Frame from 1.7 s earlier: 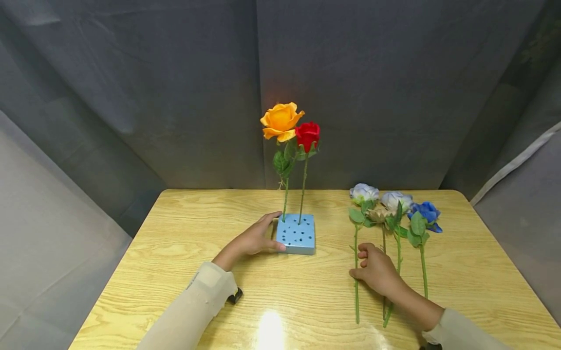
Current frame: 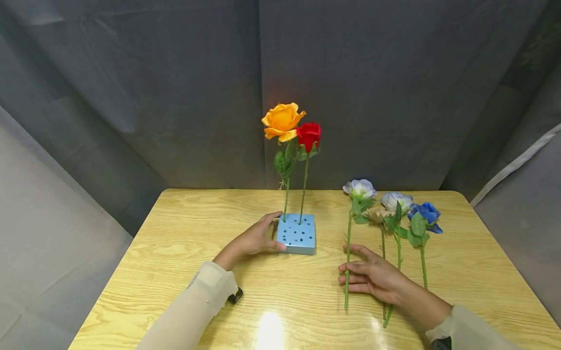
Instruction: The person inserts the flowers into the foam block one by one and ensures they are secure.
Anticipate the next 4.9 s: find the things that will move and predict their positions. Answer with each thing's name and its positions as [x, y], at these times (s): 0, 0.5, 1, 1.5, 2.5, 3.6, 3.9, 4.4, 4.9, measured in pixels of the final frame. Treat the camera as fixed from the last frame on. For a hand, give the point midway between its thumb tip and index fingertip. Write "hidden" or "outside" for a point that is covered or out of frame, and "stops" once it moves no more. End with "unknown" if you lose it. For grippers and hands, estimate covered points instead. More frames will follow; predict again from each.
pale lavender rose with long green stem: [350, 227] [351, 224] [351, 216] [352, 205] [347, 184] [340, 165] [340, 160] [338, 153] [333, 147]
right hand: [353, 251] [354, 251] [353, 249] [352, 241] [348, 223] [341, 207] [340, 202] [336, 196] [331, 193]

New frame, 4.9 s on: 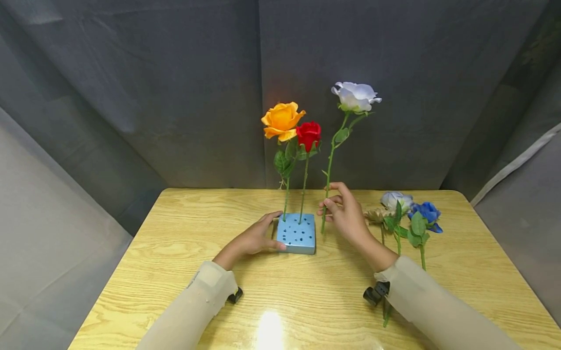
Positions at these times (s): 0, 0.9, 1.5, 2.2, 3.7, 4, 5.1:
pale lavender rose with long green stem: [333, 147] [331, 141] [325, 145] [320, 149] [318, 155] stops
right hand: [331, 192] [324, 188] [319, 191] [318, 194] [316, 203] stops

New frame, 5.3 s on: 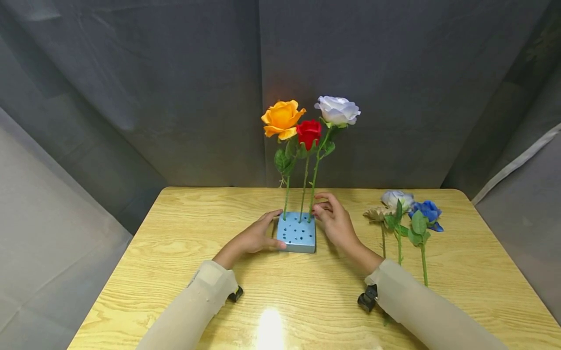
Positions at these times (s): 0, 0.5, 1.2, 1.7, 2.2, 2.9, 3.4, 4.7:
right hand: [321, 201] [329, 205] [341, 212] [354, 219] [365, 224] [379, 228] [387, 234] [386, 250]

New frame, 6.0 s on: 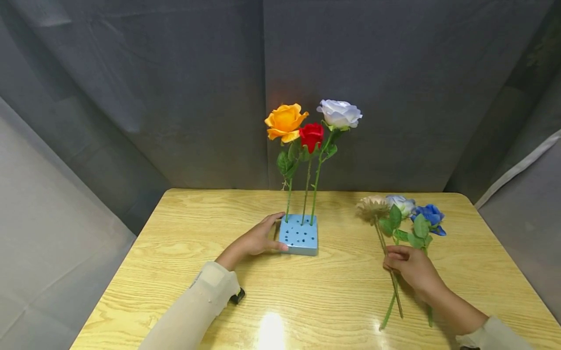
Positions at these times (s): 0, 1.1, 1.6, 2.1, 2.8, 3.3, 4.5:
cream daisy with thin brown stem: [381, 241] [380, 233] [377, 225] [371, 218] [353, 209] [337, 200] [302, 184]
right hand: [392, 252] [385, 248] [381, 241] [373, 236] [355, 229] [339, 223] [304, 204]

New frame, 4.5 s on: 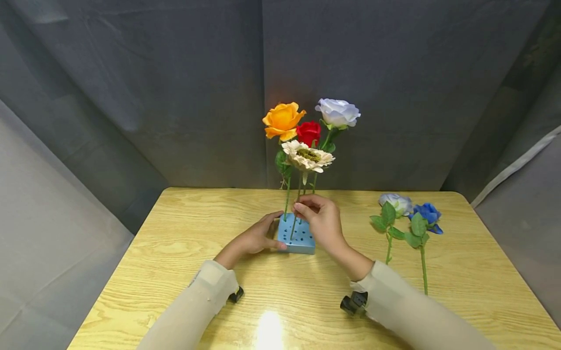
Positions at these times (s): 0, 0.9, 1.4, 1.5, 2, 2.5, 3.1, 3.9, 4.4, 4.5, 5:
cream daisy with thin brown stem: [301, 183] [290, 185] [288, 188] [289, 188] [288, 191] stops
right hand: [302, 203] [294, 204] [292, 211] [292, 211] [292, 214] [291, 213] [299, 214] [324, 222] [340, 227] [343, 228] [359, 234]

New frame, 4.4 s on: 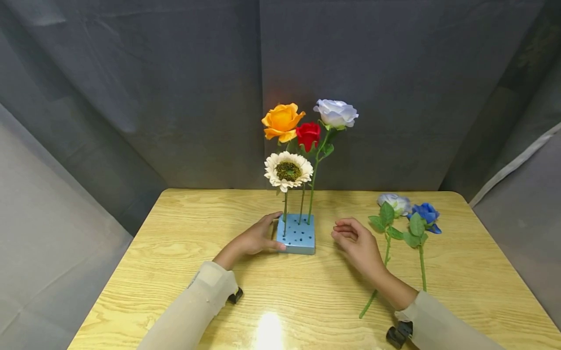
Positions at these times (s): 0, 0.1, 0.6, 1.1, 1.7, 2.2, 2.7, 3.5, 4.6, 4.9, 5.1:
right hand: [339, 227] [342, 228] [358, 234] [376, 239] [391, 246] [393, 253] [390, 251] [392, 252] [394, 249] stops

